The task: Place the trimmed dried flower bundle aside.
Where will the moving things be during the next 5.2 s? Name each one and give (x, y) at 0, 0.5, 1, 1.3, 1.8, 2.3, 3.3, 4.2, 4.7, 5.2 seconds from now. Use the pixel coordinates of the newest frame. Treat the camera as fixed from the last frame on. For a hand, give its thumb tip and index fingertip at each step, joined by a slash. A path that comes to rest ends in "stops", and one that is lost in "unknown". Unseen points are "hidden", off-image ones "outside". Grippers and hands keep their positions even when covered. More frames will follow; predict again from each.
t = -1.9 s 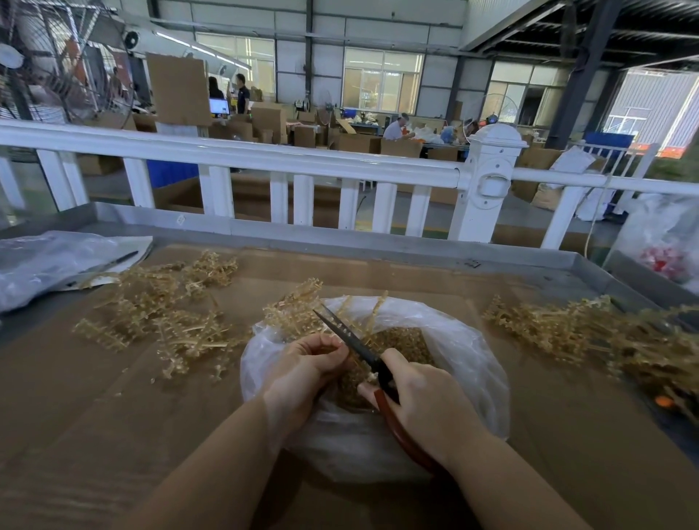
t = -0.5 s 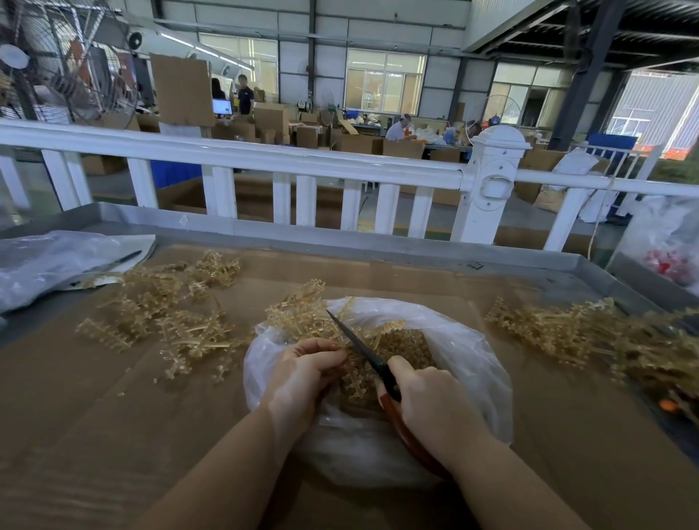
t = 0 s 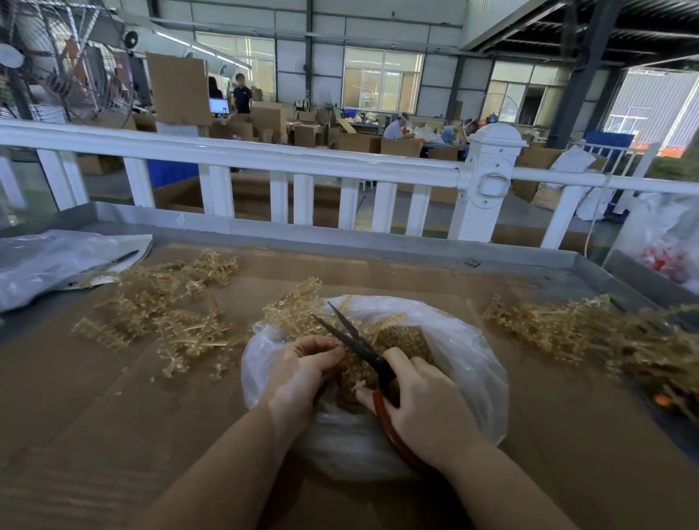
scissors with red-brown handles: (384, 375) (396, 357) (405, 339) (407, 337) (407, 340) (416, 337) (402, 362) (399, 372) stops
golden dried flower sprig: (359, 339) (363, 322) (365, 308) (370, 309) (373, 311) (367, 332) (338, 341) stops
left hand: (344, 352)/(342, 345) (353, 330)/(358, 326) (387, 330)/(343, 280) (389, 331)/(340, 283) (393, 349)/(365, 313) (369, 330)/(357, 325) (354, 336)/(355, 338) (335, 324)/(334, 327) (328, 325)/(325, 326) (340, 332)/(338, 336)
right hand: (355, 388)/(371, 357) (366, 351)/(375, 355) (379, 331)/(376, 338) (383, 330)/(384, 357) (376, 337)/(380, 362) (387, 337)/(389, 330) (371, 359)/(385, 359) (371, 380)/(380, 366) (366, 391)/(378, 374) (365, 385)/(381, 379)

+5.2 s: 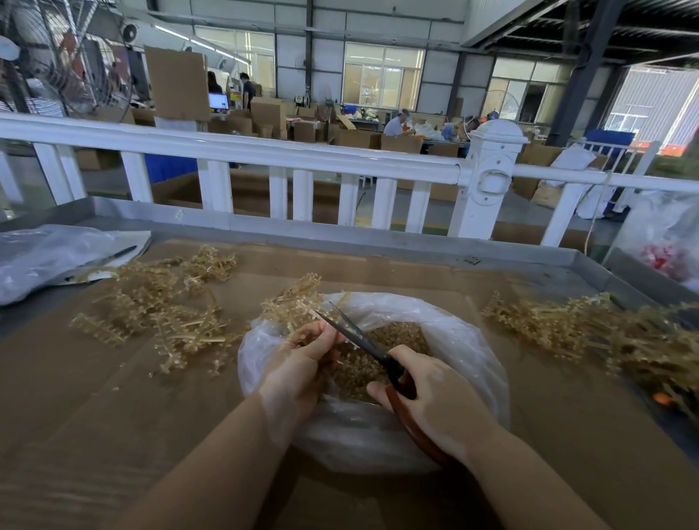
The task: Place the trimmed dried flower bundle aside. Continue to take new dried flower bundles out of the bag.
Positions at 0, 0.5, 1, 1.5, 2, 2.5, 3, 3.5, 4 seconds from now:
scissors with red-brown handles: (394, 370) (393, 374) (393, 373) (392, 372) (390, 374) (389, 370) (390, 370) (390, 370) (393, 353)
golden dried flower sprig: (333, 339) (334, 341) (337, 342) (341, 348) (344, 351) (348, 355) (347, 356) (349, 355) (353, 349)
left hand: (339, 328)/(338, 332) (342, 328)/(337, 334) (345, 329)/(342, 336) (352, 334)/(347, 340) (341, 331)/(338, 327) (355, 347)/(352, 340) (357, 348)/(354, 342) (357, 352)/(353, 342) (359, 345)/(359, 344)
right hand: (365, 382)/(381, 376) (364, 385)/(384, 379) (364, 379)/(382, 375) (360, 378)/(386, 380) (360, 382)/(386, 384) (359, 377)/(379, 376) (358, 372)/(379, 374) (360, 375)/(377, 372) (368, 359)/(371, 348)

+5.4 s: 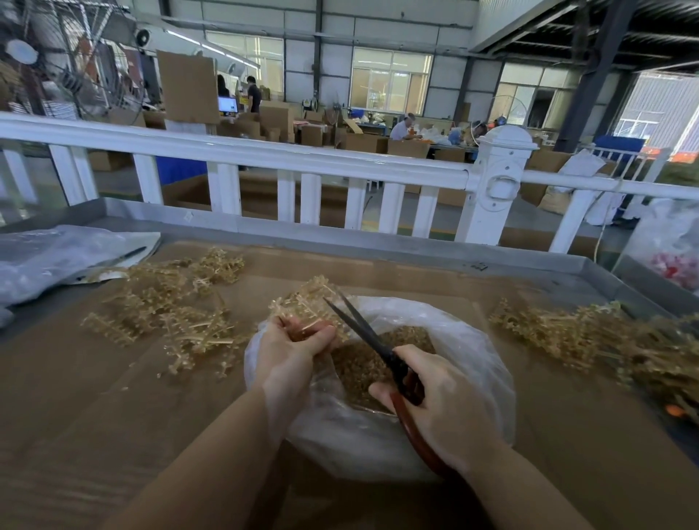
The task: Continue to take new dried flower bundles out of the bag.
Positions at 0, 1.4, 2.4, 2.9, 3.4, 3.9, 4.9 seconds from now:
golden dried flower sprig: (316, 310) (320, 303) (321, 303) (323, 309) (334, 320) (334, 326) (332, 329)
left hand: (332, 329)/(309, 322) (329, 331)/(309, 327) (328, 329)/(313, 323) (328, 331)/(304, 323) (341, 344)/(321, 327) (341, 346)/(322, 330) (344, 352)/(331, 335)
right hand: (368, 384)/(383, 372) (366, 380)/(383, 381) (365, 383)/(387, 387) stops

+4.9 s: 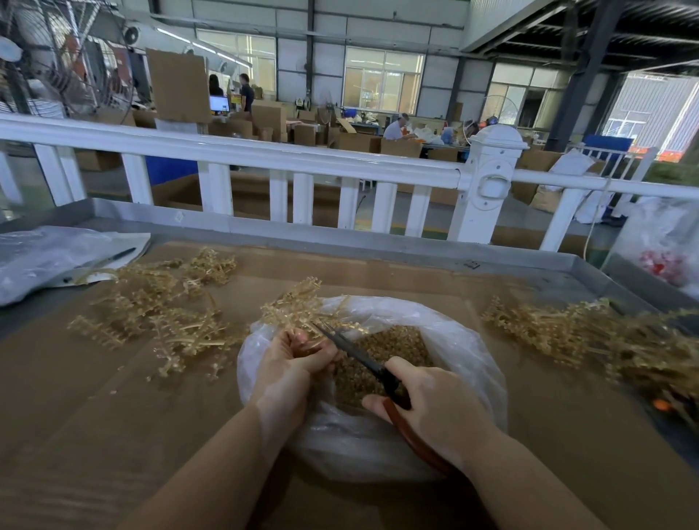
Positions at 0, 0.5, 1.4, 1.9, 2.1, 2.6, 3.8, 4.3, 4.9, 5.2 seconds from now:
golden dried flower sprig: (324, 329) (323, 330) (322, 330) (322, 329) (322, 329) (322, 329) (339, 337) (348, 344) stops
left hand: (337, 351)/(324, 335) (336, 355)/(325, 337) (335, 356)/(324, 334) (335, 355)/(326, 335) (332, 354)/(321, 343) (329, 350)/(317, 339) (340, 348)/(330, 330) (335, 332)/(334, 331) (335, 338)/(335, 338) (340, 340)/(341, 338)
right hand: (360, 395)/(380, 386) (356, 396)/(376, 383) (358, 397)/(371, 371) (358, 397)/(374, 373) (357, 400)/(374, 376) (358, 400)/(376, 378) (365, 386)/(385, 382) (366, 376)/(387, 381) (358, 384)/(381, 376) (352, 379)/(375, 377)

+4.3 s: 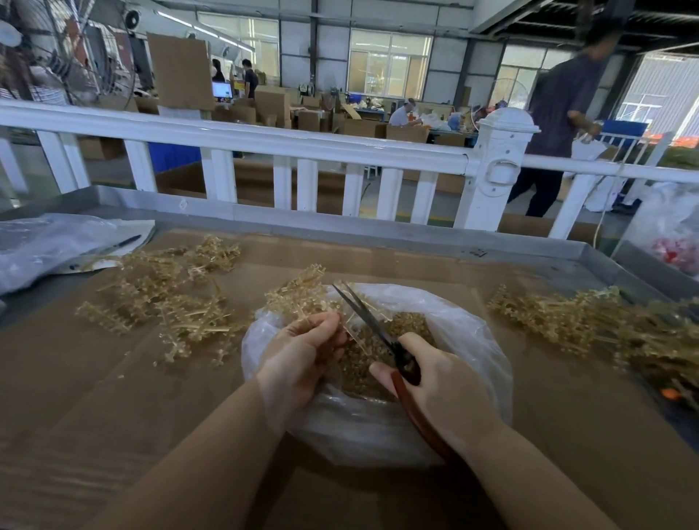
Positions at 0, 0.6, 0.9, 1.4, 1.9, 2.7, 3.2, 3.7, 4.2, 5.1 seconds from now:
scissors with red-brown handles: (402, 360) (392, 361) (388, 359) (386, 359) (389, 360) (388, 358) (401, 355) (399, 348) (395, 355) (382, 364)
golden dried flower sprig: (353, 331) (354, 331) (356, 331) (358, 331) (360, 333) (361, 329) (359, 319) (355, 305) (319, 294) (327, 305)
left hand: (339, 319)/(338, 319) (339, 325)/(339, 326) (344, 328)/(345, 326) (347, 326)/(348, 325) (348, 329)/(348, 329) (351, 330)/(352, 333) (339, 338)/(335, 318) (333, 324)/(329, 315) (323, 307)/(317, 304) (326, 321)/(323, 310)
right hand: (370, 364)/(392, 368) (362, 371)/(386, 364) (356, 366)/(380, 365) (356, 356)/(381, 359) (359, 359)/(382, 362) (356, 355)/(375, 357) (374, 361)/(390, 351) (369, 353)/(387, 349) (365, 363)/(383, 354) (352, 370)/(372, 364)

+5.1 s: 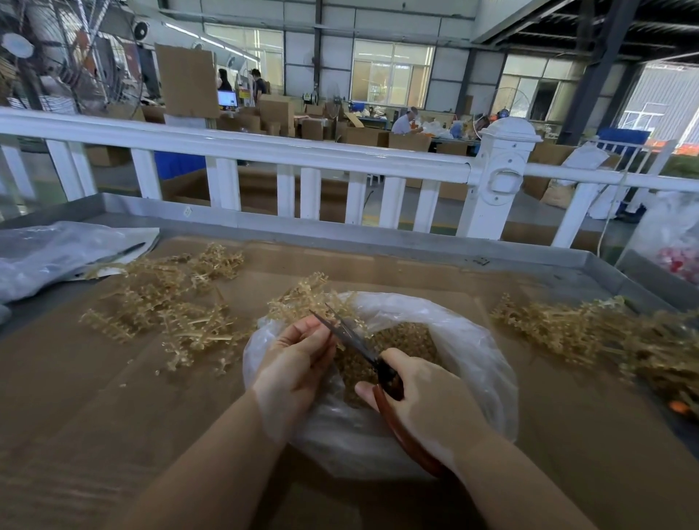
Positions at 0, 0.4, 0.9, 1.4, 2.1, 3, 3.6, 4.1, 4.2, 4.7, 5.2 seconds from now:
left hand: (328, 330)/(326, 319) (332, 333)/(328, 324) (331, 331)/(324, 324) (332, 332)/(327, 323) (334, 334)/(326, 327) (340, 346)/(333, 335) (341, 349)/(336, 339) (344, 352)/(338, 344) (345, 352)/(338, 343) (332, 333)/(333, 332) (330, 336)/(329, 333)
right hand: (354, 381)/(374, 374) (354, 381)/(377, 376) (357, 381)/(380, 375) (355, 380)/(379, 376) (356, 382)/(382, 382) (353, 381)/(377, 382) (349, 379)/(371, 375) (353, 380)/(378, 380) (353, 381)/(380, 381) (360, 390)/(374, 360) (359, 392)/(378, 359)

